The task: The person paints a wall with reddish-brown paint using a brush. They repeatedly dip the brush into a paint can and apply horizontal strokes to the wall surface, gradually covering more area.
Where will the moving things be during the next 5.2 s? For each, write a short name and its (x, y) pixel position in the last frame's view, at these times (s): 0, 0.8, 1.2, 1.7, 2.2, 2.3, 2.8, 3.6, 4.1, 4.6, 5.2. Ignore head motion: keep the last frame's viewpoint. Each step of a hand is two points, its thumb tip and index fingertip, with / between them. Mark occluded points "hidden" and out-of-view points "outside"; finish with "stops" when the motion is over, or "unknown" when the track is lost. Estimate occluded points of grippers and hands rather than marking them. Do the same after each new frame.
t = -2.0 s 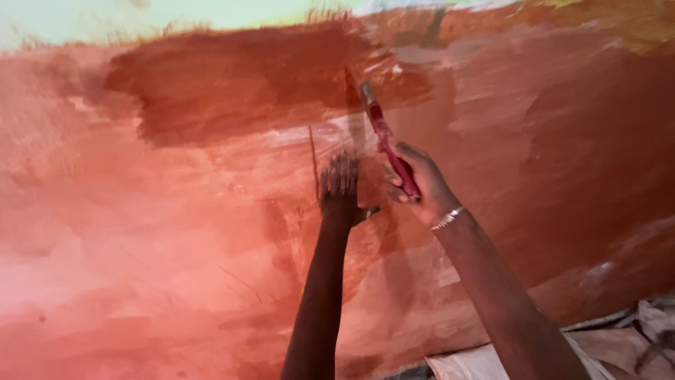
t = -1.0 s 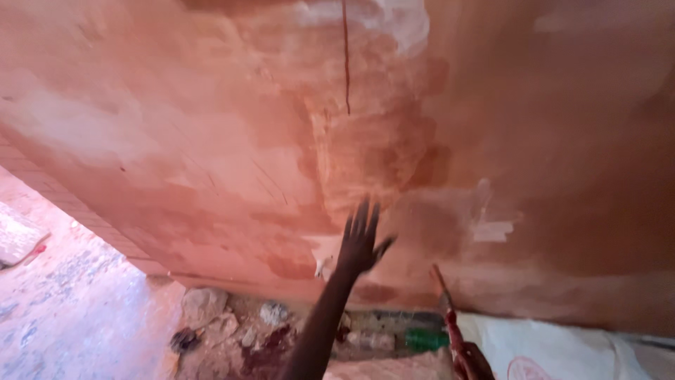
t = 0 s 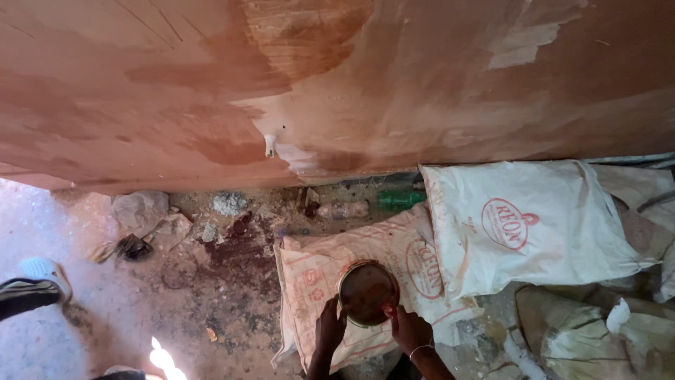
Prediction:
red-handled paintbrush: (388, 309) (414, 316) (421, 323) (421, 321) (429, 313) (433, 297) (480, 121) hidden hidden hidden hidden
left hand: (346, 305)/(338, 290) (358, 311)/(335, 290) (358, 310)/(333, 290) (359, 311)/(334, 288) (347, 299)/(322, 271) (339, 284)/(314, 257) (321, 83)/(298, 23) outside outside outside outside
right hand: (391, 314)/(399, 312) (430, 333)/(431, 318) (432, 339)/(434, 329) (437, 325)/(425, 340) (436, 313)/(426, 322) (438, 304)/(428, 310) (500, 181)/(476, 178) unknown

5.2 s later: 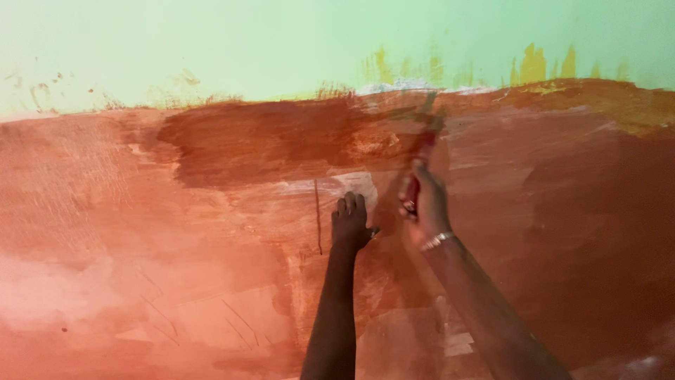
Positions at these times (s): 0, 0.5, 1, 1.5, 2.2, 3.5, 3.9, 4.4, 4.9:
red-handled paintbrush: (422, 158) (390, 160) (330, 162) (413, 159) (409, 185) (359, 195) (370, 199) (418, 195) (299, 215)
left hand: (377, 230)/(359, 197) (378, 230)/(359, 197) (379, 227)/(363, 197) (375, 231)/(358, 198) (375, 232)/(360, 201) (372, 227)/(363, 199) (366, 224)/(354, 200) (369, 228)/(349, 196) (374, 237)/(353, 212)
right hand: (411, 163)/(405, 180) (391, 163)/(386, 178) (344, 169)/(341, 189) (405, 163)/(397, 179) (397, 196)/(389, 211) (365, 203)/(354, 216) (368, 203)/(359, 217) (414, 208)/(405, 218) (313, 222)/(306, 237)

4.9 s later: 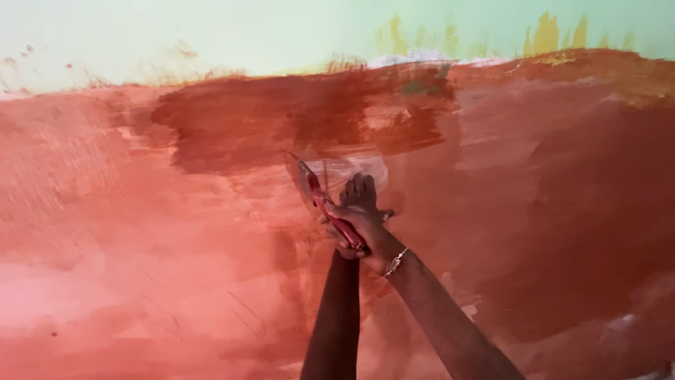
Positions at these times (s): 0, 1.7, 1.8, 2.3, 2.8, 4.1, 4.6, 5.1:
red-handled paintbrush: (322, 199) (223, 209) (206, 212) (329, 187) (222, 194) (235, 177) (294, 152) (190, 178)
left hand: (387, 215)/(365, 191) (258, 238)/(258, 215) (264, 239)/(263, 227) (310, 237)/(295, 209) stops
right hand: (338, 205)/(330, 221) (228, 216)/(227, 228) (217, 219)/(215, 236) (323, 193)/(316, 206) (225, 196)/(224, 211) (231, 182)/(234, 203) (295, 155)/(291, 173) (206, 180)/(202, 202)

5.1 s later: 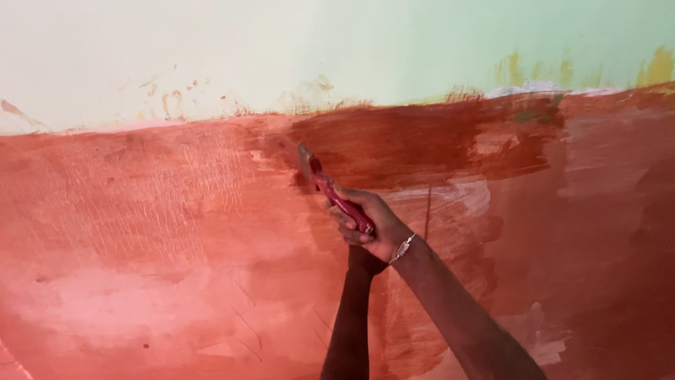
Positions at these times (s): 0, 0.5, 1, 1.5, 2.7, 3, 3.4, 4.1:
red-handled paintbrush: (326, 186) (492, 149) (425, 158) (481, 157) (546, 150) (560, 162) (513, 193) (471, 203)
left hand: (395, 250)/(381, 220) (392, 248)/(375, 221) (381, 244)/(367, 220) (456, 222)/(446, 202) (455, 226)/(435, 200) (459, 228)/(439, 203) (456, 233)/(436, 205) (455, 234)/(440, 206)
right hand: (342, 188)/(334, 209) (492, 156)/(479, 174) (433, 159)/(423, 174) (482, 152)/(480, 176) (554, 146)/(546, 161) (548, 165)/(547, 183) (519, 190)/(519, 203) (483, 207)/(476, 220)

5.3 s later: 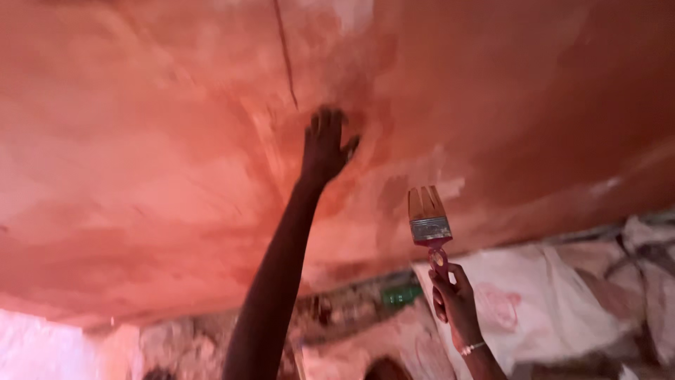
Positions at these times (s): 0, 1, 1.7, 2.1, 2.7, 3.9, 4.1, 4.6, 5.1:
red-handled paintbrush: (436, 247) outside outside (400, 375) outside outside outside outside outside
open can of reddish-brown paint: (387, 370) (382, 351) (379, 348) (380, 347) (380, 352) stops
left hand: (353, 142)/(341, 125) (380, 359)/(364, 347) (379, 358)/(370, 352) (377, 355)/(374, 354) (374, 369)/(369, 359) stops
right hand: (434, 275)/(436, 276) outside outside (393, 367)/outside outside outside outside outside outside

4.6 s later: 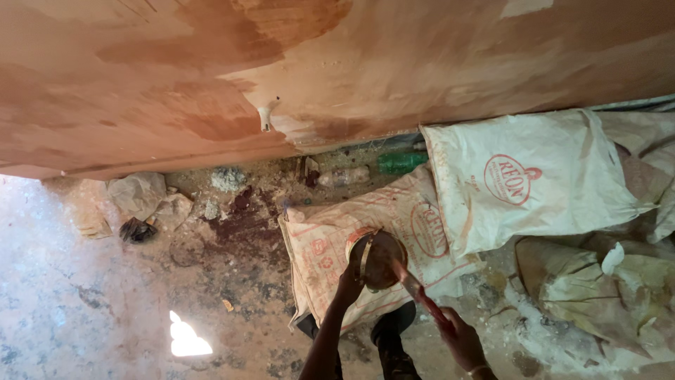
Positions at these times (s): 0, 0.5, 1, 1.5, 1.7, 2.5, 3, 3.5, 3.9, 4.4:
red-handled paintbrush: (419, 293) (424, 303) (422, 304) (433, 307) (438, 308) (427, 311) (417, 306) (421, 303) (437, 310) (414, 298)
open can of reddish-brown paint: (377, 259) (377, 259) (377, 259) (379, 257) (379, 257) (378, 259) (377, 259) (377, 260) (378, 258) (358, 268)
left hand: (370, 272)/(363, 256) (371, 271)/(363, 257) (372, 272)/(363, 256) (372, 270)/(364, 255) (371, 271)/(364, 256) (371, 269)/(364, 262) (366, 264)/(365, 263) (361, 263)/(358, 263) (369, 258)/(374, 260) (354, 267)/(361, 274)
right hand: (438, 316)/(439, 304) (450, 339)/(433, 306) (437, 325)/(438, 303) (449, 321)/(441, 313) (450, 323)/(445, 310) (443, 341)/(447, 318) (430, 331)/(425, 320) (437, 317)/(437, 333) (451, 329)/(442, 327) (438, 321)/(431, 314)

